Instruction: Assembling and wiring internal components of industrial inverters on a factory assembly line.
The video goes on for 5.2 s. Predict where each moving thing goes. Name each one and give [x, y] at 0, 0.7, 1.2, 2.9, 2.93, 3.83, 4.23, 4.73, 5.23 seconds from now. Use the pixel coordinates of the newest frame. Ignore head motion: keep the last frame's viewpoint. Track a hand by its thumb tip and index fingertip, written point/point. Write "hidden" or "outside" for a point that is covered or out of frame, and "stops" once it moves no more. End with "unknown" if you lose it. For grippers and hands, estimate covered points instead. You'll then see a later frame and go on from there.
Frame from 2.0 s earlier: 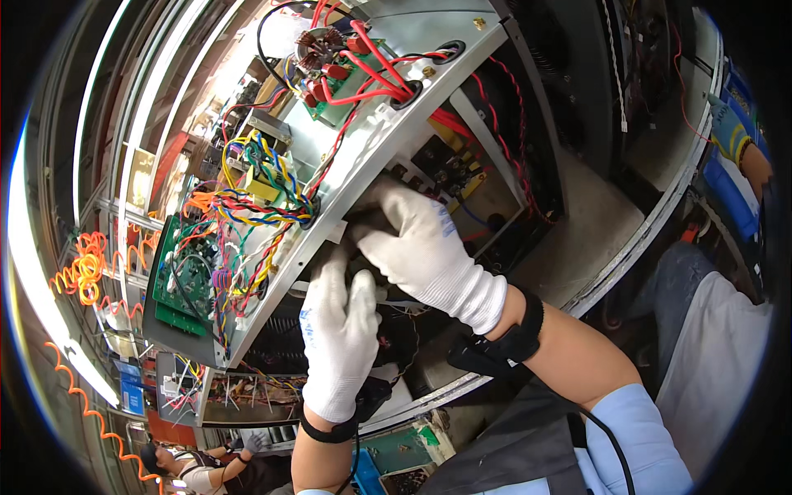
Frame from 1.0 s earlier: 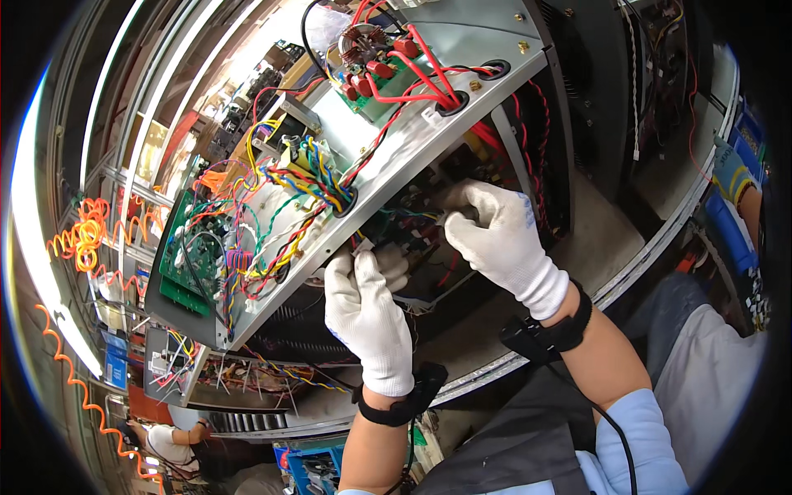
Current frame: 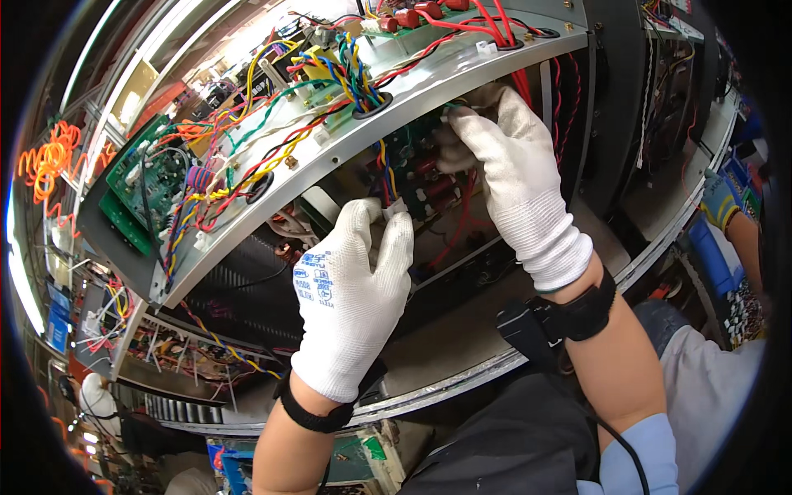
red, yellow and blue wire harness with white connector: [387, 182] [395, 171] [394, 165] [392, 166] [394, 164] [446, 130] [417, 144] [420, 140] hidden
left hand: [396, 218]/[382, 222] [401, 218]/[390, 214] [401, 216]/[392, 215] [392, 210]/[380, 216] [396, 210]/[384, 214] [421, 202]/[398, 147] [411, 212]/[376, 151] [410, 199]/[379, 154] [404, 214]/[369, 172]
right hand: [457, 119]/[450, 113] [452, 126]/[445, 108] [447, 108]/[445, 98] [467, 96]/[460, 94] [465, 90]/[453, 86] [447, 151]/[467, 159] [420, 153]/[428, 166] [408, 170]/[450, 201] [402, 122]/[393, 148]

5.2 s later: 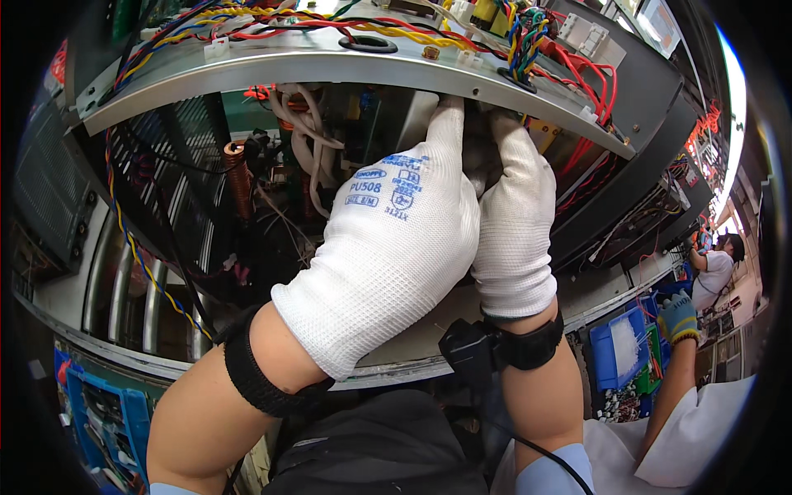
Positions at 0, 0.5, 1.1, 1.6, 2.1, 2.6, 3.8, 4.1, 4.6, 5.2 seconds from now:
blue plastic bin of white cable ties: [620, 346] [620, 346] [620, 346] hidden hidden hidden [645, 326] [647, 317] [554, 347] [374, 452]
left hand: [455, 183]/[439, 124] [461, 179]/[443, 116] [419, 183]/[364, 165] [404, 159]/[368, 146] [392, 181]/[348, 169] [366, 350]/[380, 328] [402, 386]/[407, 376] [399, 391]/[404, 378] [386, 423]/[388, 405] [336, 468]/[295, 433]
right hand: [510, 110]/[477, 122] [500, 116]/[472, 145] [484, 116]/[456, 125] [461, 122]/[451, 135] [438, 150]/[432, 175] [584, 340]/[587, 336] [637, 209]/[638, 195] [593, 287]/[605, 276] [515, 398]/[506, 390] [476, 465]/[473, 450]

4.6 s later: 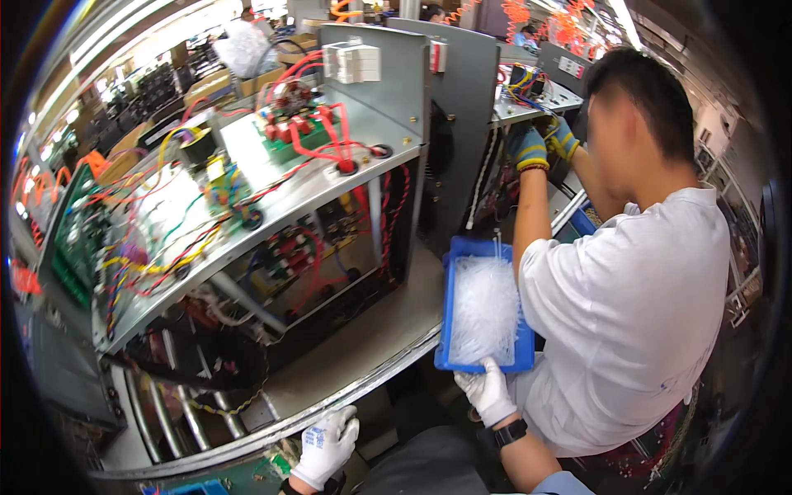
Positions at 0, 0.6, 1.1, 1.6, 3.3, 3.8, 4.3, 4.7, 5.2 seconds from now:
blue plastic bin of white cable ties: [485, 306] [351, 444] outside outside stops
small bunch of white cable ties: hidden hidden hidden hidden hidden [322, 433] [245, 457] [330, 444] [341, 423]
left hand: [356, 424]/[353, 412] [339, 467]/[315, 456] outside outside outside [326, 436]/[324, 412] [262, 459]/[293, 455] [340, 463]/[352, 455] [345, 427]/[354, 431]
right hand: [482, 359]/[473, 354] [455, 430]/[456, 417] outside outside [301, 464]/[282, 414] [301, 485]/[288, 463] outside [333, 459]/[315, 428] [578, 208]/[583, 193]

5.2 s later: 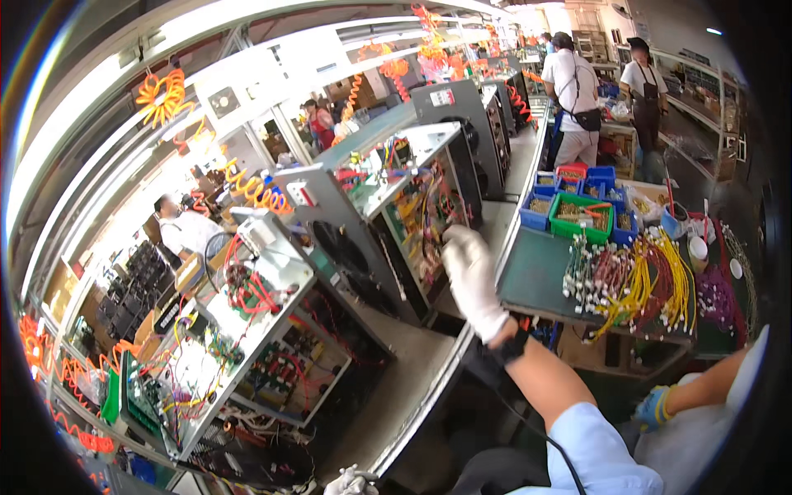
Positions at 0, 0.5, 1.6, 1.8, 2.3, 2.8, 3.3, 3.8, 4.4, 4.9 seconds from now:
small bunch of white cable ties: [359, 475] [371, 454] [376, 483] [308, 460] [330, 386] [315, 399] [315, 398] [305, 402] [308, 401] [298, 391]
single white cable tie: hidden hidden hidden hidden hidden hidden hidden [318, 390] [315, 389] [315, 406]
left hand: [362, 478]/[374, 480] [380, 458]/[391, 462] [376, 493]/[380, 488] [314, 467]/[317, 462] [327, 392]/[326, 392] [313, 403]/[310, 395] [312, 401]/[311, 396] [315, 405]/[314, 399] [316, 396]/[312, 395] [310, 386]/[316, 392]
right hand: [448, 246]/[447, 232] [376, 451]/[367, 445] [385, 459]/[370, 450] [371, 354]/[368, 337] [328, 401]/[323, 386] [319, 387]/[312, 381] [323, 381]/[323, 372] [326, 384]/[325, 381] [324, 395]/[318, 389] [331, 389]/[326, 389]

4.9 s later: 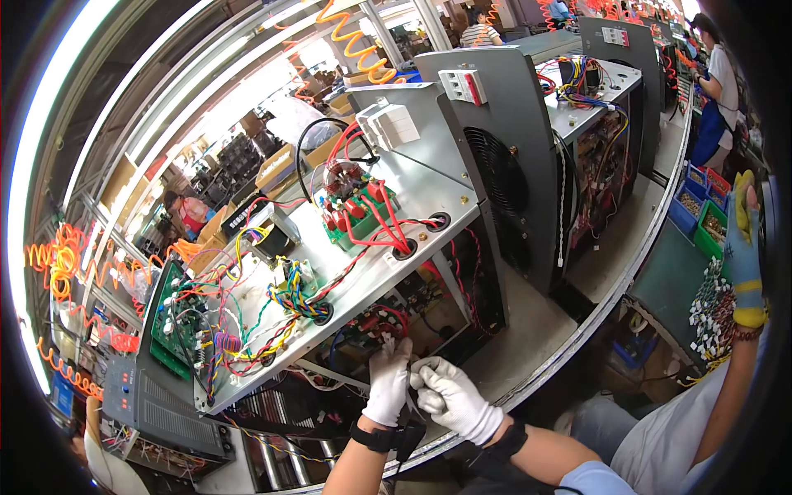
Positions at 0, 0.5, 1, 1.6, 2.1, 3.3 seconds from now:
small bunch of white cable ties: [389, 346] [369, 451] [434, 439] [440, 460] [462, 446] [454, 387]
left hand: [407, 344]/[411, 351] [384, 456]/[389, 447] [443, 440]/[453, 439] [454, 464]/[468, 465] [456, 457]/[465, 446] [465, 388]/[473, 389]
right hand: [436, 360]/[430, 359] [495, 283]/[492, 260] [505, 320]/[504, 306] [457, 446]/[450, 440] [493, 421]/[485, 410] [483, 356]/[489, 354]

